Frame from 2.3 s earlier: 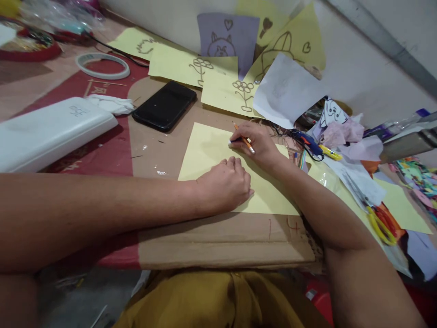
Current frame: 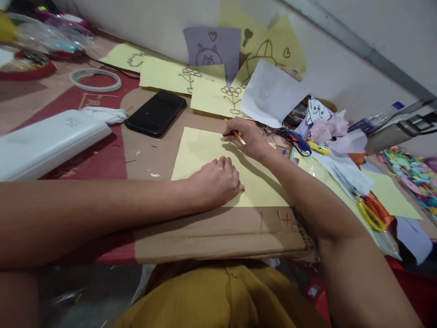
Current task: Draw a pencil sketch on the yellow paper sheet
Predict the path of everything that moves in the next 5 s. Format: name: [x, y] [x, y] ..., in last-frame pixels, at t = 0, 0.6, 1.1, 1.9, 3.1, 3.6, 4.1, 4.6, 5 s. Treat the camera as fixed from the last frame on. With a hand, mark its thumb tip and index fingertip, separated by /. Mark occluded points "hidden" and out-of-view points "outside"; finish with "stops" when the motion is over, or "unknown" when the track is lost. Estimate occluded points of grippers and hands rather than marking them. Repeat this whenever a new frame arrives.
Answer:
orange pencil: [236, 134] [238, 144] [235, 143] [237, 147] [238, 140] [233, 134] [289, 138] [295, 140] [299, 140]
small white eraser: [222, 137] [224, 145] [222, 141] [224, 148] [225, 139] [222, 132] [277, 136] [280, 143] [280, 143]
left hand: [241, 184]/[229, 172] [241, 185]/[229, 172] [241, 185]/[229, 172] [241, 185]/[230, 172] [240, 185]/[228, 175] [241, 183]/[228, 174] [241, 173]/[234, 166] [243, 180]/[242, 161] [245, 173]/[244, 155]
right hand: [224, 138]/[227, 140] [225, 142]/[227, 146] [225, 141]/[227, 145] [224, 145]/[226, 149] [223, 139]/[224, 142] [226, 133]/[228, 134] [279, 136]/[280, 136] [288, 134]/[281, 138] [293, 133]/[284, 139]

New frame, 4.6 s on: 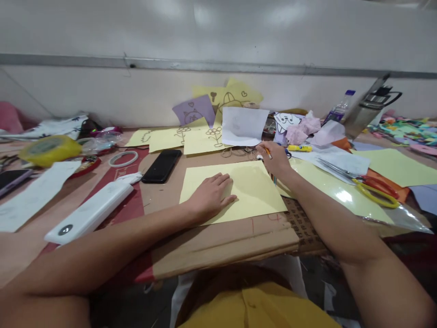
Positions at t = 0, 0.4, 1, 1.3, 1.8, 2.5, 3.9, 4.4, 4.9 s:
orange pencil: [266, 150] [264, 151] [258, 161] [259, 160] [258, 161] [248, 169] [240, 161] stops
left hand: [235, 197]/[232, 181] [236, 190]/[233, 175] [232, 189]/[232, 187] [229, 188]/[232, 188] [232, 195]/[234, 189] [227, 187]/[226, 172] [228, 184]/[226, 179] [222, 183]/[222, 182] [223, 184]/[221, 183]
right hand: [258, 148]/[256, 152] [255, 148]/[254, 153] [247, 159]/[247, 157] [248, 158]/[245, 157] [244, 159]/[245, 159] [238, 171]/[239, 170] [229, 160]/[232, 162] [229, 164]/[233, 167] [232, 162]/[236, 167]

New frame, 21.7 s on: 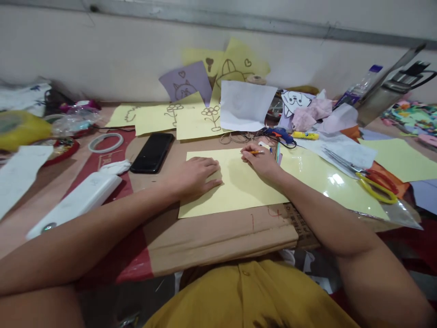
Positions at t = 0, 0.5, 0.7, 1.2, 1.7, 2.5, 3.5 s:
orange pencil: [254, 152] [254, 154] [252, 154] [252, 155] [251, 154] [246, 158] [245, 160]
left hand: [223, 181]/[220, 171] [249, 202]/[248, 186] [248, 199]/[249, 183] [248, 196]/[245, 180] [246, 195]/[245, 179] [248, 195]/[243, 178] [247, 195]/[242, 176]
right hand: [243, 152]/[242, 155] [243, 154]/[243, 153] [242, 155]/[243, 154] [242, 153]/[244, 156] [242, 154]/[242, 154] [237, 158]/[239, 160] [237, 160]/[237, 161]

